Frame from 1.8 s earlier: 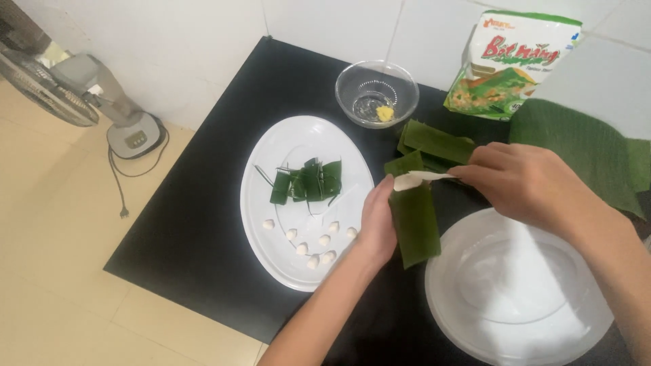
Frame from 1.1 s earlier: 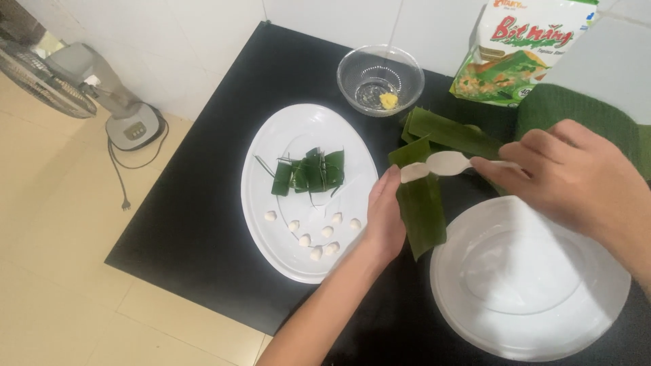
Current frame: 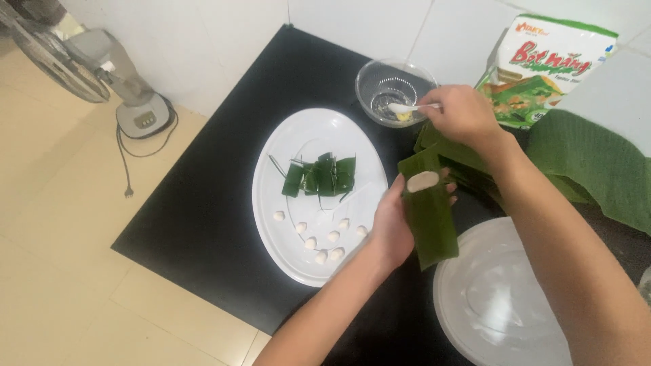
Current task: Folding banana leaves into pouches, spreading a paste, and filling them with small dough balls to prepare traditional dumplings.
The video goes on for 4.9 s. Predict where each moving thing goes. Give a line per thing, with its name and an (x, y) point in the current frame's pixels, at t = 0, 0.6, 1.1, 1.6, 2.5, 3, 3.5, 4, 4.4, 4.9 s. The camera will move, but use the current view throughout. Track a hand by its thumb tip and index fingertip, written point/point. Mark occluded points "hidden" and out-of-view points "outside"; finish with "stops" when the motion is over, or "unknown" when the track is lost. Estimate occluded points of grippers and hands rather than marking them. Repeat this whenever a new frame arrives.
white plastic spoon: (412, 108) (424, 96) (457, 173) (473, 127) (447, 114) stops
banana leaf wrapper with dough: (428, 208) (428, 212) (435, 212) (436, 208) (573, 295) (564, 320) (563, 332) (565, 329) (549, 322) (552, 324)
left hand: (405, 168)/(439, 168) (404, 172)/(441, 173) (404, 178)/(443, 178) (410, 176)/(453, 174) (620, 268)/(629, 270) (580, 299)/(582, 291) (585, 298)/(585, 300) (559, 293)/(564, 300) (557, 291)/(565, 298) (545, 290)/(557, 288)
right hand: (425, 109)/(422, 108) (448, 89)/(442, 91) (487, 187)/(477, 182) (484, 125)/(487, 128) (598, 259)/(591, 250) (609, 294)/(612, 288) (590, 309)/(586, 302) (628, 325)/(594, 293) (561, 294)/(559, 279) (566, 297)/(570, 286)

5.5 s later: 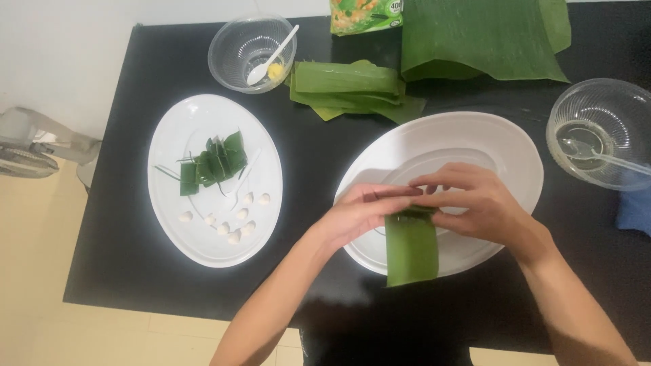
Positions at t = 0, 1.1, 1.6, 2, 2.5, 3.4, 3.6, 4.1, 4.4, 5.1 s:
banana leaf wrapper with dough: (412, 244) (411, 225) (411, 229) (411, 226) (410, 215) (407, 211) (411, 212) (412, 214) (415, 213) (418, 213)
left hand: (407, 207)/(420, 188) (408, 200)/(405, 191) (403, 185)/(410, 194) (408, 199)/(408, 197) (395, 189)/(395, 182) (408, 194)/(400, 186) (404, 197)/(397, 190) (408, 190)/(404, 188) (414, 206)/(407, 193) (408, 188)/(408, 195)
right hand: (422, 210)/(408, 203) (415, 202)/(417, 199) (412, 205)/(411, 196) (413, 200)/(413, 193) (424, 197)/(419, 179) (420, 209)/(413, 184) (418, 200)/(413, 177) (416, 201)/(411, 185) (416, 192)/(412, 185) (418, 189)/(415, 180)

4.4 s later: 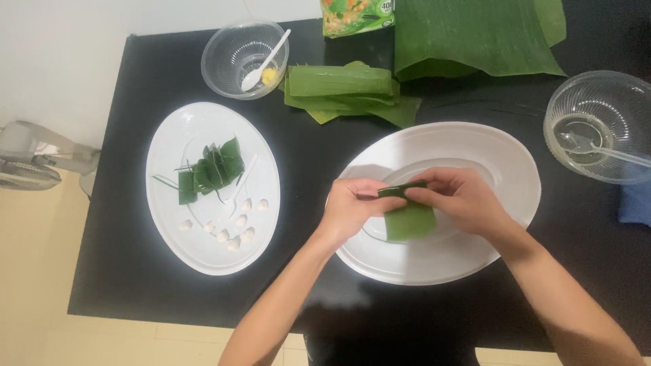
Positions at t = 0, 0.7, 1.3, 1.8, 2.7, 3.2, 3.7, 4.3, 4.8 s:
banana leaf wrapper with dough: (409, 212) (412, 213) (408, 213) (407, 224) (396, 210) (402, 219) (399, 227) (401, 201) (407, 196)
left hand: (407, 205)/(400, 193) (400, 188)/(402, 195) (404, 212)/(403, 202) (406, 207)/(405, 202) (404, 192)/(398, 196) (412, 229)/(405, 219) (409, 239)/(405, 231) (401, 200)/(404, 206) (409, 200)/(411, 192)
right hand: (409, 191)/(405, 184) (411, 188)/(408, 179) (417, 201)/(411, 185) (417, 207)/(408, 196) (406, 216)/(397, 189) (412, 229)/(403, 202) (416, 229)/(406, 212) (407, 207)/(402, 188) (417, 192)/(405, 176)

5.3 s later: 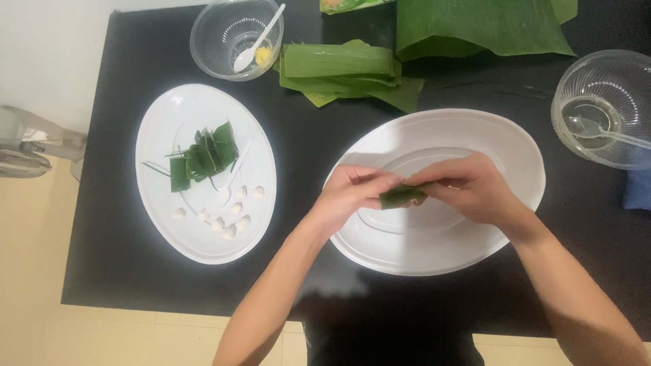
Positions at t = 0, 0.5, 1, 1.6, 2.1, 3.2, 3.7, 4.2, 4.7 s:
banana leaf wrapper with dough: (402, 195) (408, 187) (409, 176) (403, 165) (391, 169) (401, 188) (398, 187) (407, 189) (375, 180)
left hand: (401, 179)/(402, 177) (409, 195)/(403, 176) (405, 190)/(404, 182) (391, 166)/(389, 160) (398, 168)/(404, 169) (402, 196)/(407, 189) (400, 193)/(404, 183) (406, 194)/(407, 190) (374, 182)/(385, 175)
right hand: (422, 186)/(406, 179) (420, 196)/(409, 169) (424, 175)/(418, 171) (407, 182)/(401, 176) (411, 174)/(415, 166) (405, 181)/(407, 183) (411, 176)/(412, 179) (396, 186)/(400, 179) (493, 84)/(506, 92)

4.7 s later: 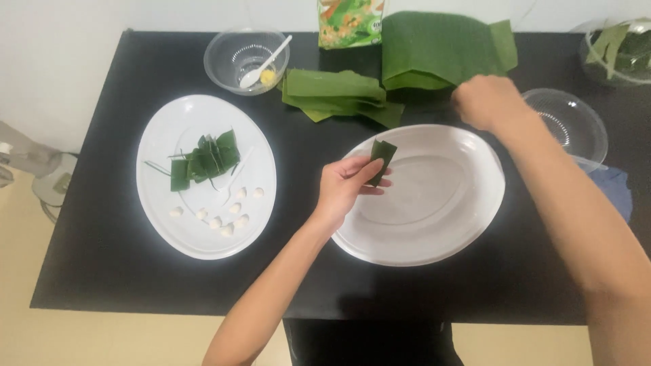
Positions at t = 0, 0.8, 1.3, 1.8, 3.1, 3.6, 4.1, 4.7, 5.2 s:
banana leaf wrapper with dough: (379, 163) (381, 168) (387, 170) (375, 164) (373, 167) (375, 168) (385, 174) (382, 169) (392, 170)
thin banana leaf tie strip: hidden hidden (409, 172) (397, 175) (383, 177) (386, 186) (392, 184) (390, 172) (401, 159)
left hand: (379, 162)/(386, 160) (380, 172)/(388, 159) (385, 175)/(385, 148) (372, 159)/(376, 153) (370, 160)/(375, 161) (369, 170)/(371, 158) (381, 179)/(386, 169) (382, 166)/(385, 155) (400, 169)/(403, 157)
right hand: (462, 105)/(471, 112) (438, 106)/(446, 117) (394, 163)/(388, 162) (392, 171)/(383, 166) (405, 190)/(398, 185) (402, 167)/(398, 148) (394, 170)/(389, 165) (399, 184)/(400, 183) (404, 160)/(406, 158)

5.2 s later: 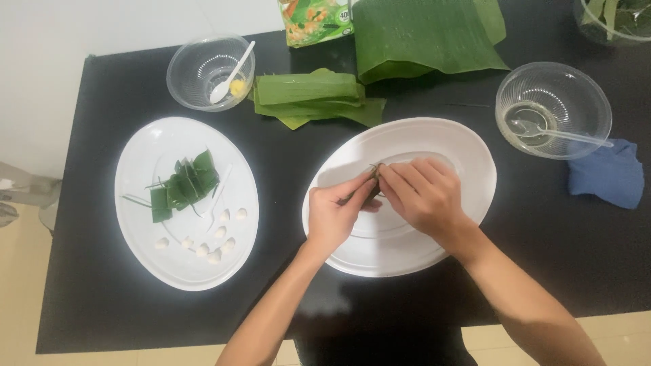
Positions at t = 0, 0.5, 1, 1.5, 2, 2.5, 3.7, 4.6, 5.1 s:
banana leaf wrapper with dough: (366, 185) (366, 182) (357, 189) (350, 180) (336, 174) (333, 174) (327, 181) (211, 200) (113, 226)
thin banana leaf tie strip: (374, 172) (366, 172) (359, 176) (352, 172) (338, 174) (332, 187) (327, 193) (218, 210) (102, 227)
left hand: (374, 184)/(376, 170) (369, 183)/(369, 166) (349, 172)/(357, 188) (350, 167)/(352, 166) (327, 161)/(330, 155) (313, 163)/(322, 158) (294, 159)/(304, 158) (158, 187)/(173, 179) (50, 226)/(68, 221)
right hand: (378, 173)/(380, 171) (369, 177)/(371, 175) (358, 183)/(360, 182) (359, 185)/(355, 179) (355, 191)/(349, 186) (346, 217)/(344, 213) (356, 230)/(351, 223) (247, 232)/(239, 231) (139, 229)/(155, 222)

